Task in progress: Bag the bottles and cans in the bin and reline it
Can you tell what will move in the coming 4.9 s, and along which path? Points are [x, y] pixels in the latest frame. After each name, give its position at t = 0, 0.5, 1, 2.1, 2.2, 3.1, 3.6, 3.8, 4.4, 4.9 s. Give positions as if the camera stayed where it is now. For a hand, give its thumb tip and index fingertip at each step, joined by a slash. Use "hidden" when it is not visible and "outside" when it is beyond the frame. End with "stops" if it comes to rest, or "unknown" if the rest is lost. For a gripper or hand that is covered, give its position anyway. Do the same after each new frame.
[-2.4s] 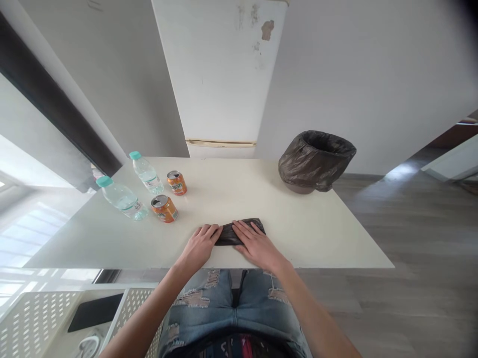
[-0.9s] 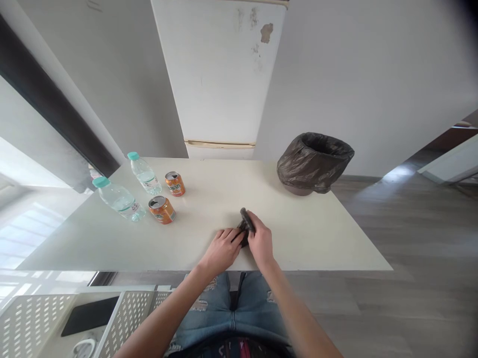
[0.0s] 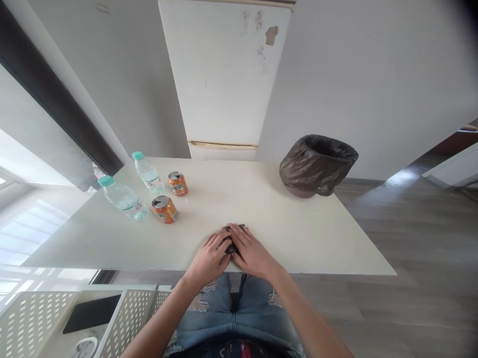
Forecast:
folded black trash bag: [232, 242] [230, 239] [234, 240] [238, 237] [235, 238] [234, 238] [238, 238] [240, 238] [258, 231] [330, 236]
left hand: [227, 253]/[236, 243] [224, 253]/[229, 243] [227, 245]/[228, 234] [229, 242]/[232, 235] [227, 241]/[232, 235] [226, 242]/[232, 227] [249, 268]/[243, 233] [248, 265]/[242, 233] [206, 231]/[209, 229] [207, 231]/[210, 229]
right hand: [233, 252]/[225, 229] [233, 252]/[230, 228] [244, 241]/[238, 233] [244, 241]/[243, 234] [240, 240]/[235, 227] [244, 242]/[235, 227] [244, 243]/[235, 226] [243, 243]/[237, 226] [268, 236]/[260, 233] [344, 246]/[336, 240]

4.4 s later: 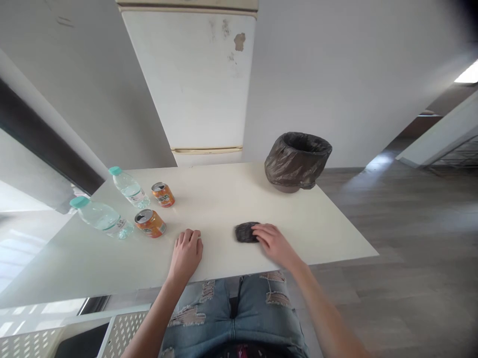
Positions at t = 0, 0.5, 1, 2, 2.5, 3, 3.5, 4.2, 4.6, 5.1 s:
folded black trash bag: [248, 233] [317, 228] stops
small mauve waste bin: [294, 166] [294, 166] [294, 166] [293, 167] [283, 171] [219, 194] [218, 200] stops
black bin liner: [297, 160] [297, 160] [297, 160] [294, 160] [284, 164] [218, 187] stops
left hand: [197, 240]/[200, 237] [198, 240]/[201, 237] [198, 240]/[201, 237] [197, 241]/[201, 239] [197, 241]/[201, 240] [197, 242]/[201, 240] [197, 241]/[202, 240] [196, 243]/[201, 241] [195, 242]/[199, 247] [104, 210]/[60, 214]
right hand: [259, 237]/[251, 235] [331, 236]/[323, 232] [331, 233]/[322, 229] [301, 163]/[302, 151] [289, 163]/[284, 157] [227, 194]/[213, 193] [278, 171]/[277, 170] [246, 194]/[245, 197] stops

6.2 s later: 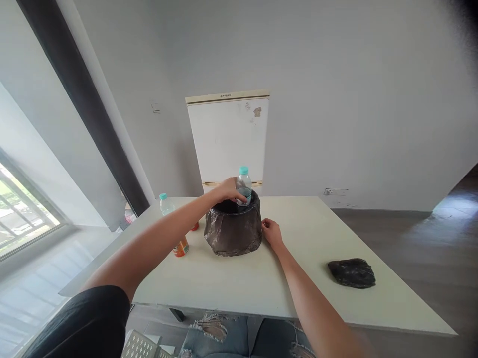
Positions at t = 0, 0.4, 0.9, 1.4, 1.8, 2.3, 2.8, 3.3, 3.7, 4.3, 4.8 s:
clear plastic bottle with teal cap: [243, 188] [246, 199] [246, 203] stops
clear plastic bottle with teal cap: [167, 210] [167, 210] [167, 210] [167, 210] [167, 210] [168, 198] [169, 185] [237, 179] [242, 182] [244, 194] [240, 202]
left hand: [249, 203]/[247, 190] [251, 207]/[253, 196] [244, 212]/[248, 203] [241, 210]/[245, 203] [239, 205]/[238, 196] unknown

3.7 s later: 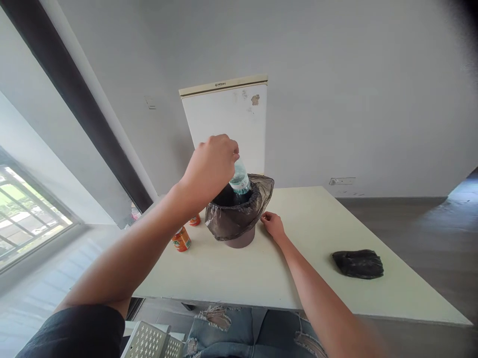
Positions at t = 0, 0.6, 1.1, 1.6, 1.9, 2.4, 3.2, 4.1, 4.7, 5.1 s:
clear plastic bottle with teal cap: [238, 176] [243, 188] [239, 197] [227, 196] stops
orange soda can: [181, 239] [181, 239] [181, 239] [181, 239] [181, 239] [179, 239] [225, 192] hidden hidden hidden
orange soda can: [194, 219] [194, 219] [194, 219] [194, 219] [194, 219] [194, 219] [194, 219] [194, 219] [193, 214] [190, 177]
left hand: [233, 155]/[237, 159] [246, 176]/[247, 177] [246, 198]/[252, 195] [227, 173]/[225, 170] [187, 190]/[184, 191] [184, 236]/[182, 229] [231, 199]/[231, 188] [183, 193]/[173, 192] [196, 211]/[186, 207] [191, 173]/[179, 168]

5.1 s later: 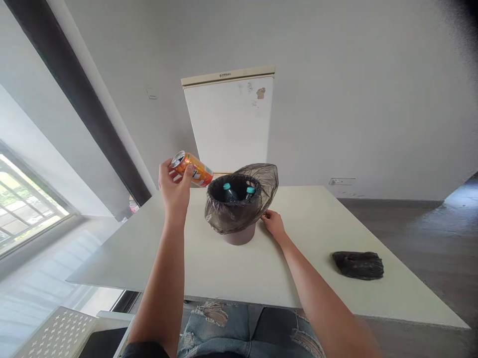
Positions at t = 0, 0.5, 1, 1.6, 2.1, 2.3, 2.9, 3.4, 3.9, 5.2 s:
black bin liner: [239, 205] [239, 205] [239, 205] [239, 205] [234, 200] [233, 198] [233, 189] stops
orange soda can: [192, 169] [222, 188] [224, 194] [222, 196] [222, 196] [222, 196] hidden hidden hidden hidden
left hand: [191, 166]/[179, 160] [228, 188]/[221, 176] [228, 199]/[219, 195] [194, 202]/[201, 214] [194, 201]/[194, 203] [182, 192]/[182, 192] [165, 185]/[162, 187] [187, 187]/[204, 186] [178, 170]/[184, 177] [210, 180]/[212, 175]
right hand: [263, 217]/[262, 220] [262, 217]/[261, 219] [263, 216]/[262, 219] [262, 216]/[262, 219] [263, 209]/[264, 213] [274, 196]/[263, 195] [286, 172]/[290, 176] [269, 181]/[262, 178] [279, 159]/[275, 172] [256, 178]/[254, 168]

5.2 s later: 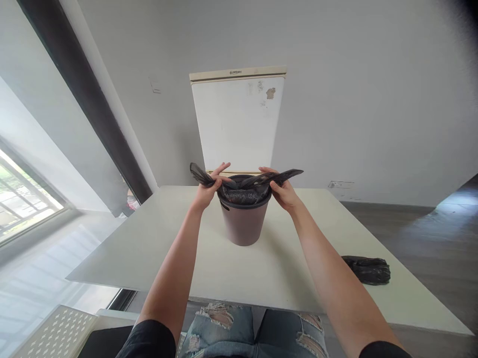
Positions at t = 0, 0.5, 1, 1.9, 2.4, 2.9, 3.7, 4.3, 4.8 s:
left hand: [224, 181]/[225, 176] [205, 161]/[214, 174] [245, 167]/[239, 176] [250, 185]/[256, 189] [242, 165]/[243, 171] [237, 175]/[239, 178] [239, 183]/[231, 178] [241, 172]/[237, 182] [237, 166]/[239, 167]
right hand: [271, 181]/[267, 170] [283, 157]/[283, 171] [241, 171]/[250, 179] [242, 159]/[243, 169] [243, 166]/[242, 166] [243, 179]/[243, 183] [249, 178]/[240, 176] [250, 182]/[246, 185] [245, 188]/[244, 186]

